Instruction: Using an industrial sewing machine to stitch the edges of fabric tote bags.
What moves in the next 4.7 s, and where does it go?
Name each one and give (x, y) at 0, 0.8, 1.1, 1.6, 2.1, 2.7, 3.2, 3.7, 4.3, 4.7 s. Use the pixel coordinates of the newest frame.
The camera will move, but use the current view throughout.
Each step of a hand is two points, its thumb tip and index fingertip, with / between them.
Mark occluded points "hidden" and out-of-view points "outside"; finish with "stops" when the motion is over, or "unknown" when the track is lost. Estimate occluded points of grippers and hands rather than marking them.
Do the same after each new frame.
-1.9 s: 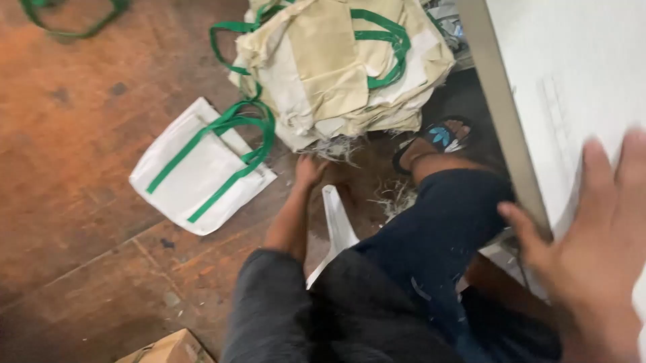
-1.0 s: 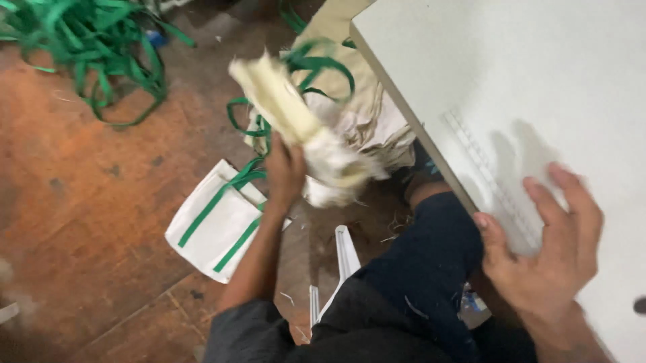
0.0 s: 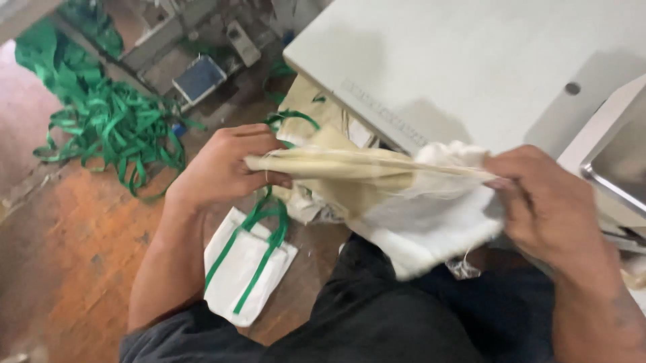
cream and white tote bag with green handles: (378, 192) (422, 186) (319, 133) (462, 168) (548, 153) (524, 162) (514, 162) (520, 153) (546, 140) (564, 126)
left hand: (293, 183)/(290, 163) (327, 173)/(345, 163) (344, 140)/(344, 129) (626, 215)/(632, 186) (631, 214)/outside outside (644, 191)/outside outside outside outside
right hand: (498, 178)/(487, 163) (525, 158)/(510, 143) (438, 110)/(451, 114) (551, 232)/(591, 237) (579, 228)/outside (558, 253)/(549, 254) (565, 252)/(554, 253) (566, 247)/(550, 259) (609, 234)/(598, 262) (627, 228)/(604, 241)

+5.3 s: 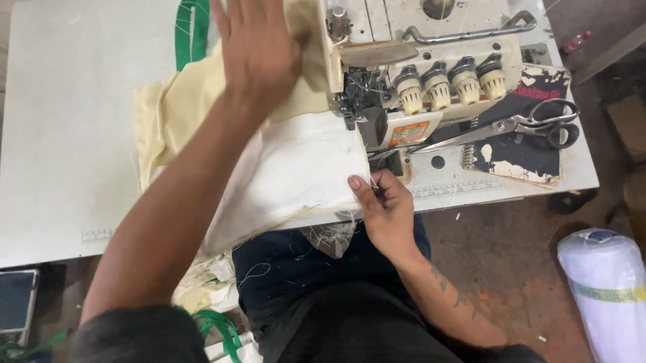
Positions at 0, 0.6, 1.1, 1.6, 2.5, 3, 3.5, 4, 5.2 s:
cream and white tote bag with green handles: (257, 121) (242, 122) (235, 106) (225, 89) (201, 146) (207, 147) (74, 209) (206, 323) (185, 191)
large metal scissors: (510, 125) (510, 125) (510, 125) (510, 125) (514, 159) (448, 165) (499, 136) stops
left hand: (304, 32)/outside (339, 184)/(341, 181) (331, 165)/(341, 160) (314, 136)/(334, 135) (285, 157)/(273, 112) (284, 146)/(273, 129) outside (116, 286)/(122, 252) (316, 124)/(317, 122)
right hand: (354, 180)/(358, 193) (353, 170)/(354, 185) (349, 143)/(353, 173) (391, 133)/(375, 159) (455, 165)/(468, 152) (350, 150)/(377, 142) (439, 163)/(438, 141) (258, 237)/(262, 235) (313, 170)/(316, 158)

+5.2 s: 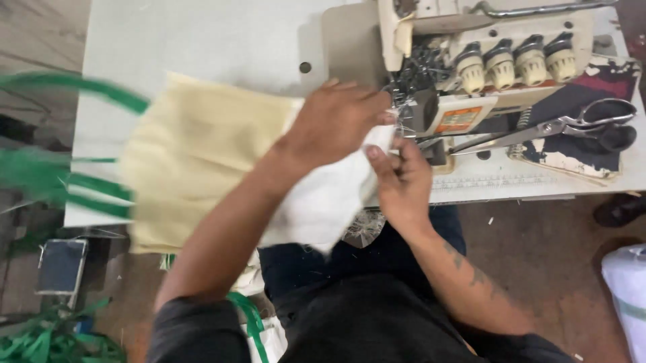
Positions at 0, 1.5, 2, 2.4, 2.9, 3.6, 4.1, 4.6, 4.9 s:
cream and white tote bag with green handles: (247, 166) (316, 182) (318, 185) (314, 182) (306, 171) (307, 151) (322, 203) (305, 183) (295, 176)
left hand: (374, 109)/(375, 108) (398, 141)/(402, 115) (389, 120)/(392, 96) (382, 104)/(383, 78) (376, 86)/(377, 59) (354, 57)/(325, 18) (333, 203)/(347, 177) (309, 169)/(302, 161) (303, 157)/(295, 145)
right hand: (367, 155)/(369, 144) (405, 176)/(401, 190) (405, 170)/(395, 182) (398, 158)/(382, 153) (399, 152)/(393, 159) (401, 166)/(399, 172) (394, 173)/(396, 182) (397, 176)/(393, 184) (397, 168)/(392, 178)

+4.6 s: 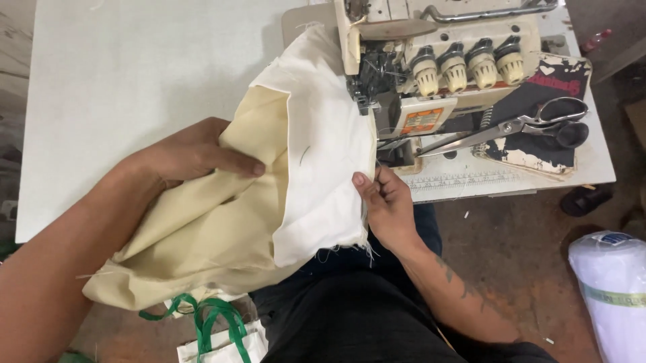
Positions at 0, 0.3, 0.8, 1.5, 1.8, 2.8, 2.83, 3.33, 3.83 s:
cream and white tote bag with green handles: (268, 187) (258, 180) (250, 151) (256, 111) (258, 114) (249, 76) (248, 77) (210, 137) (214, 163)
large metal scissors: (518, 125) (518, 125) (518, 125) (518, 125) (518, 125) (518, 125) (518, 125) (513, 152) (476, 161)
left hand: (267, 174)/(261, 166) (260, 161)/(255, 149) (254, 132)/(252, 120) (310, 165)/(329, 133) (348, 166)/(350, 159) (332, 111)/(344, 97) (331, 108)/(343, 96) (322, 155)/(314, 110) (313, 121)/(313, 91)
right hand: (363, 176)/(360, 184) (363, 168)/(359, 178) (364, 155)/(363, 167) (363, 157)/(372, 179) (360, 155)/(369, 173) (449, 146)/(463, 139) (454, 148)/(471, 136) (481, 154)/(489, 138) (397, 147)/(424, 139)

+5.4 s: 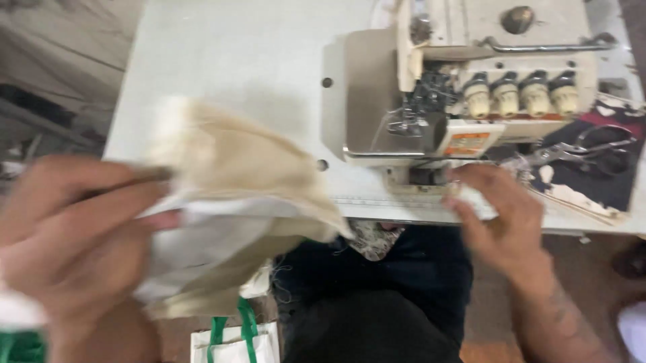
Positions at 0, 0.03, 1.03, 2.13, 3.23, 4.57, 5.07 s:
cream and white tote bag with green handles: (237, 207) (248, 208) (153, 185) (302, 172) (309, 171) (326, 109) (335, 81)
left hand: (163, 186)/(163, 184) (180, 183)/(176, 183) (144, 46)/(133, 36) (395, 143)/(399, 127) (397, 117)/(393, 96) (398, 45)/(395, 30) unknown
right hand: (447, 199)/(449, 180) (421, 221)/(424, 182) (256, 217)/(261, 203) (394, 186)/(426, 152) (403, 190)/(407, 197) (406, 166)/(413, 185) (408, 146)/(401, 170)

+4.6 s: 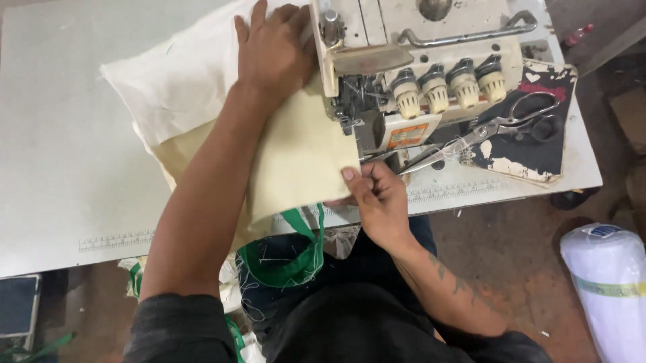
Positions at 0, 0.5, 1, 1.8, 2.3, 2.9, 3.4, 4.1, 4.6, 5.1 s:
cream and white tote bag with green handles: (247, 121) (248, 88) (250, 92) (189, 183) (84, 158) (166, 186) (149, 268) outside outside outside
large metal scissors: (487, 131) (487, 131) (492, 131) (463, 186) (445, 184) (374, 178) stops
right hand: (346, 171)/(357, 190) (345, 148)/(343, 175) (436, 174)/(445, 153) (387, 169)/(412, 154) (361, 177)/(372, 158) (386, 202)/(387, 181) (70, 186)/(19, 215) (35, 313)/(44, 284) (29, 307)/(4, 257) (123, 284)/(154, 254)

